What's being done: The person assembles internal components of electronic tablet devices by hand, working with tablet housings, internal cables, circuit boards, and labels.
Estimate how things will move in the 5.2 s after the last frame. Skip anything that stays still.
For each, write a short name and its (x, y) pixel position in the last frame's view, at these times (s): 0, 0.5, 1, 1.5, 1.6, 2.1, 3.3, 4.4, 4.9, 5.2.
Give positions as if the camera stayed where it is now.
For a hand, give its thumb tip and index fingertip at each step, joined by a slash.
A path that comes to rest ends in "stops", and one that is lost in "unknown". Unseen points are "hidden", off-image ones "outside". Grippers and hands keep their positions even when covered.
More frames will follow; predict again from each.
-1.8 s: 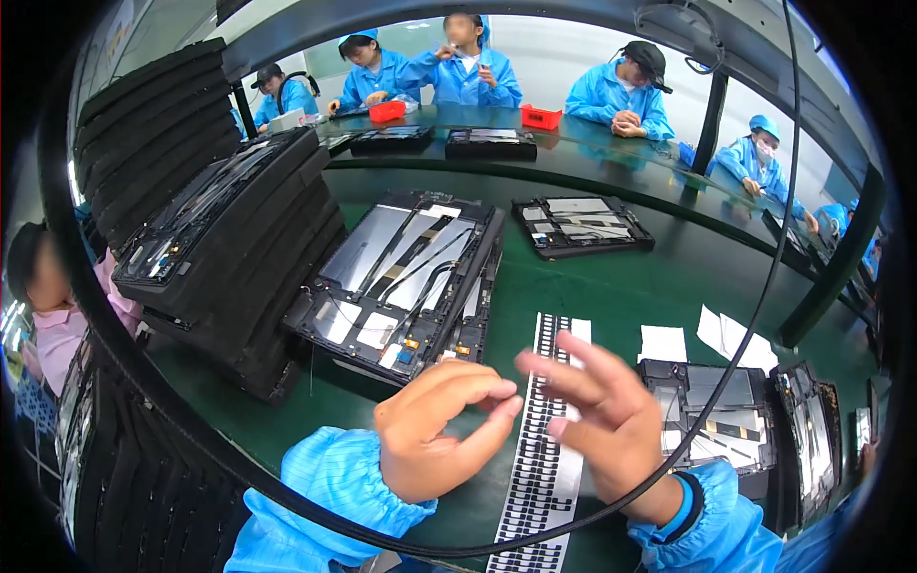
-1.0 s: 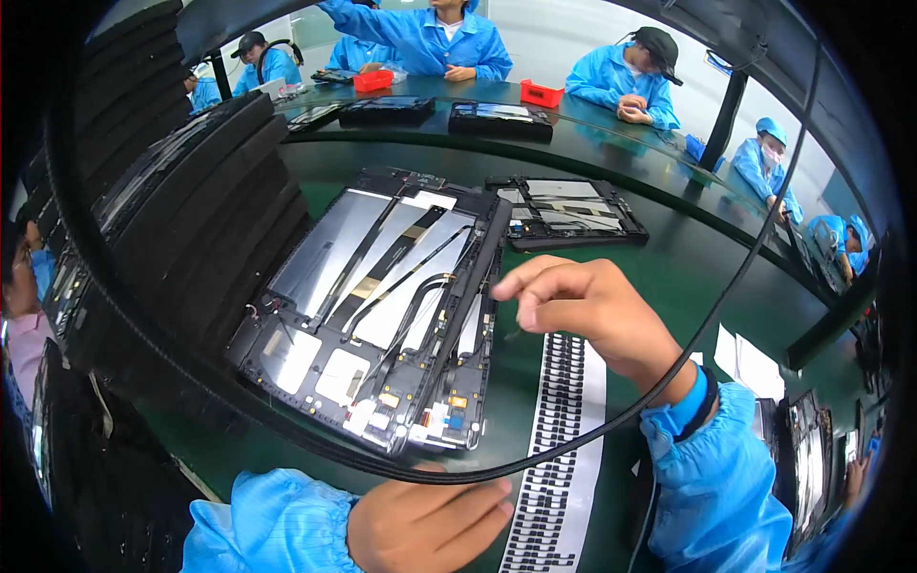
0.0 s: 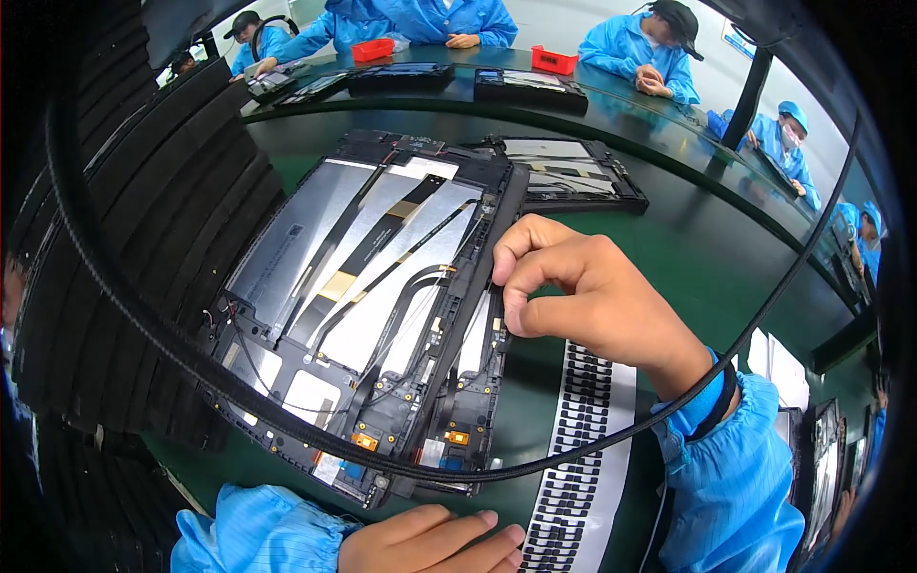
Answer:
open tablet housing on black foam pad: (358, 294) (358, 294) (358, 294) (358, 294) (358, 294) (358, 294) (361, 284) (389, 282) (369, 282) (359, 289)
left hand: outside/(516, 559) (459, 534)/(483, 513) (518, 485)/(505, 365) (500, 461)/(497, 365) (507, 463)/(507, 371) (475, 453)/(496, 370) (256, 267)/(248, 244) (287, 265)/(289, 285) (280, 281)/(295, 257) (265, 280)/(284, 248)
right hand: (518, 324)/(518, 323) (520, 331)/(513, 323) (518, 334)/(517, 327) (515, 333)/(512, 324) (521, 335)/(518, 326) (527, 320)/(528, 306) (495, 323)/(510, 298) (478, 291)/(472, 263) (416, 283)/(490, 244) (446, 284)/(514, 237)

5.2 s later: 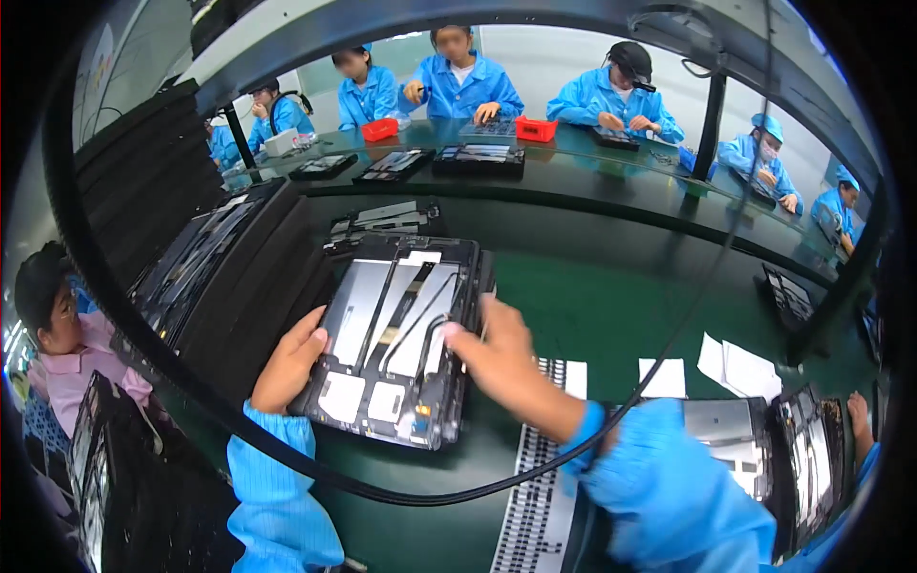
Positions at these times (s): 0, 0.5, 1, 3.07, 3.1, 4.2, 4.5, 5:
open tablet housing on black foam pad: (390, 337) (412, 359) (414, 339) (382, 331) stops
open tablet housing on black foam pad: (384, 222) (384, 222) (400, 230) (679, 464) (681, 460) (678, 471) stops
left hand: (326, 331)/(335, 311) (337, 374)/(338, 355) (331, 369)/(333, 343) (606, 483)/(595, 423) (603, 481)/(590, 426) (510, 525)/(534, 505) (504, 535)/(532, 516) (501, 533)/(541, 519)
right hand: (444, 330)/(491, 297) (435, 246)/(422, 227) (461, 259)/(454, 248) (755, 460)/(756, 445) (752, 456)/(756, 442) (560, 565)/(564, 556) (543, 544)/(551, 545) (545, 547)/(549, 545)

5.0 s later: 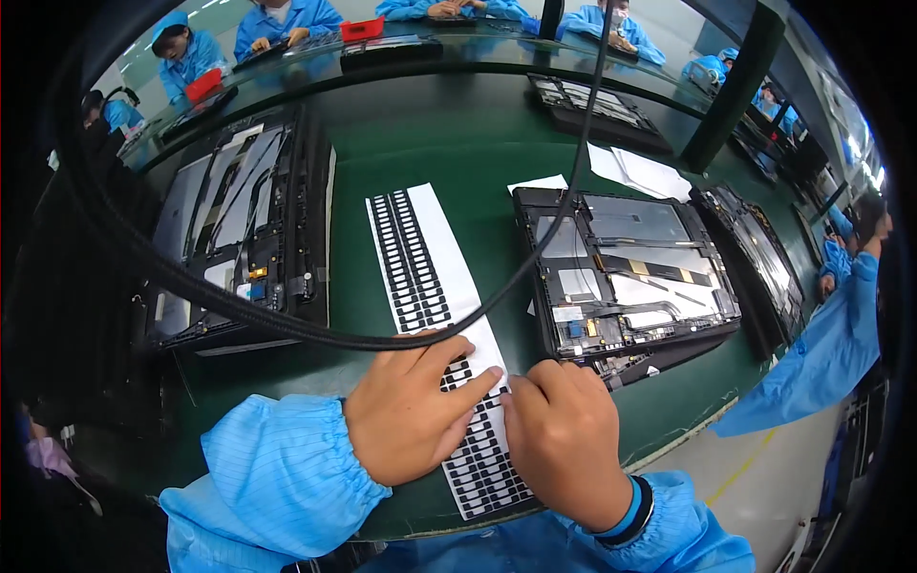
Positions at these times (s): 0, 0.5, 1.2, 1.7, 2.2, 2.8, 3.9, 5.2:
left hand: (458, 415)/(495, 376) (459, 408)/(490, 369) (573, 399)/(602, 376) (606, 388)/(623, 371) (601, 392)/(623, 372) (477, 468)/(506, 424) (648, 379)/(666, 359) (677, 373)/(683, 358)
right hand: (518, 408)/(522, 404) (518, 404)/(520, 395) (663, 352)/(667, 346) (667, 354)/(676, 340) (659, 362)/(664, 345) (527, 469)/(532, 453) (710, 337)/(711, 332) (707, 341)/(713, 327)

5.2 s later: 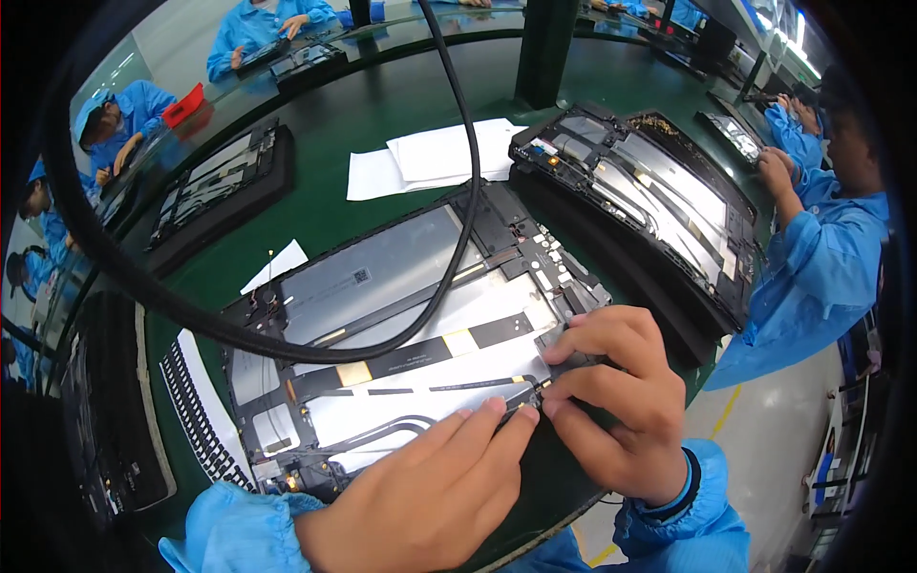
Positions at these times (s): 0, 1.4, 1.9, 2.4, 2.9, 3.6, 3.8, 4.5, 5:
open tablet housing on black foam pad: (408, 344) (145, 364) (136, 382) (99, 411) (82, 437) (82, 437) (82, 437) (82, 437) (73, 427)
open tablet housing on black foam pad: (215, 183) (215, 183) (215, 183) (215, 183) (143, 241) (185, 194) (138, 168) (410, 262) (306, 379)
left hand: (493, 485)/(507, 457) (144, 519)/(97, 477) (152, 500)/(113, 505) (104, 499)/(83, 493) (185, 517)/(173, 503) (179, 230)/(144, 233) (122, 213)/(78, 213) (315, 488)/(234, 453) (125, 500)/(98, 472)
right hand: (561, 411)/(561, 396) (244, 170)/(244, 185) (111, 265)/(110, 270) (137, 239)/(150, 225) (248, 231)/(241, 203) (290, 148)/(319, 133) (290, 100)/(315, 92) (563, 252)/(567, 220) (143, 397)/(147, 390)

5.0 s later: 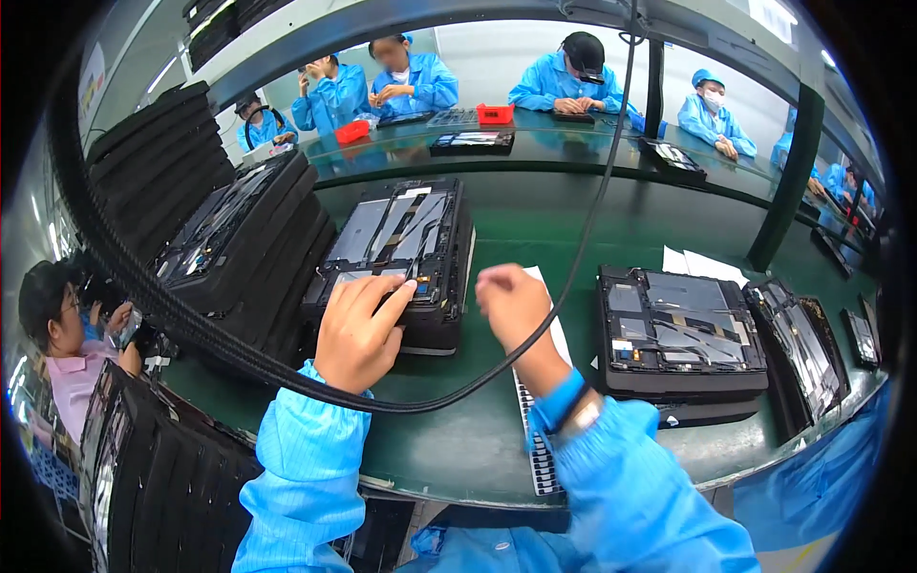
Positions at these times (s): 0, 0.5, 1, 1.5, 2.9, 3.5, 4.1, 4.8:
open tablet housing on black foam pad: (394, 244) (389, 242) (393, 236) (397, 251) (399, 265) (400, 247) stops
left hand: (387, 325)/(409, 286) (385, 316)/(402, 274) (403, 310)/(417, 270) (414, 333)/(428, 304) (330, 266)/(336, 244) (298, 301)/(309, 287) (539, 465)/(547, 400) (530, 462)/(549, 401)
right hand: (481, 282)/(478, 281) (462, 252)/(465, 257) (439, 221)/(450, 233) (445, 245)/(446, 239) (469, 239)/(445, 245) (550, 261)/(545, 268) (574, 428)/(575, 424) (615, 450)/(620, 450)

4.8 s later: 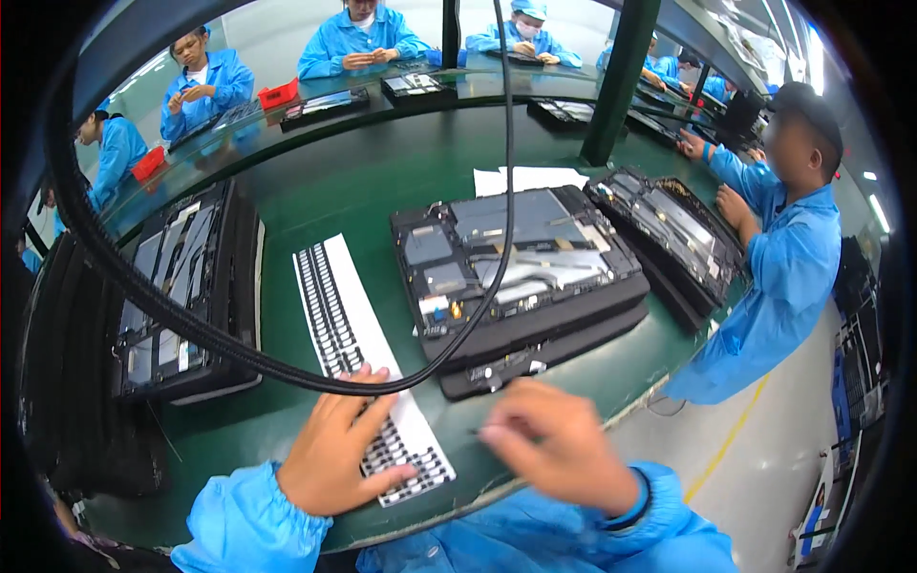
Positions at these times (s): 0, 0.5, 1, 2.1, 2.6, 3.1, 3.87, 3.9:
left hand: (408, 472)/(395, 399) (485, 381)/(496, 354) (491, 369)/(506, 344) (509, 364)/(525, 339) (402, 472)/(425, 438) (413, 464)/(430, 429) (573, 348)/(589, 316) (572, 350)/(589, 316)
right hand: (494, 432)/(500, 430) (552, 324)/(554, 316) (548, 329)/(556, 323) (560, 326)/(551, 311) (447, 463)/(447, 450) (526, 446)/(536, 435) (619, 297)/(622, 292) (618, 296)/(621, 290)

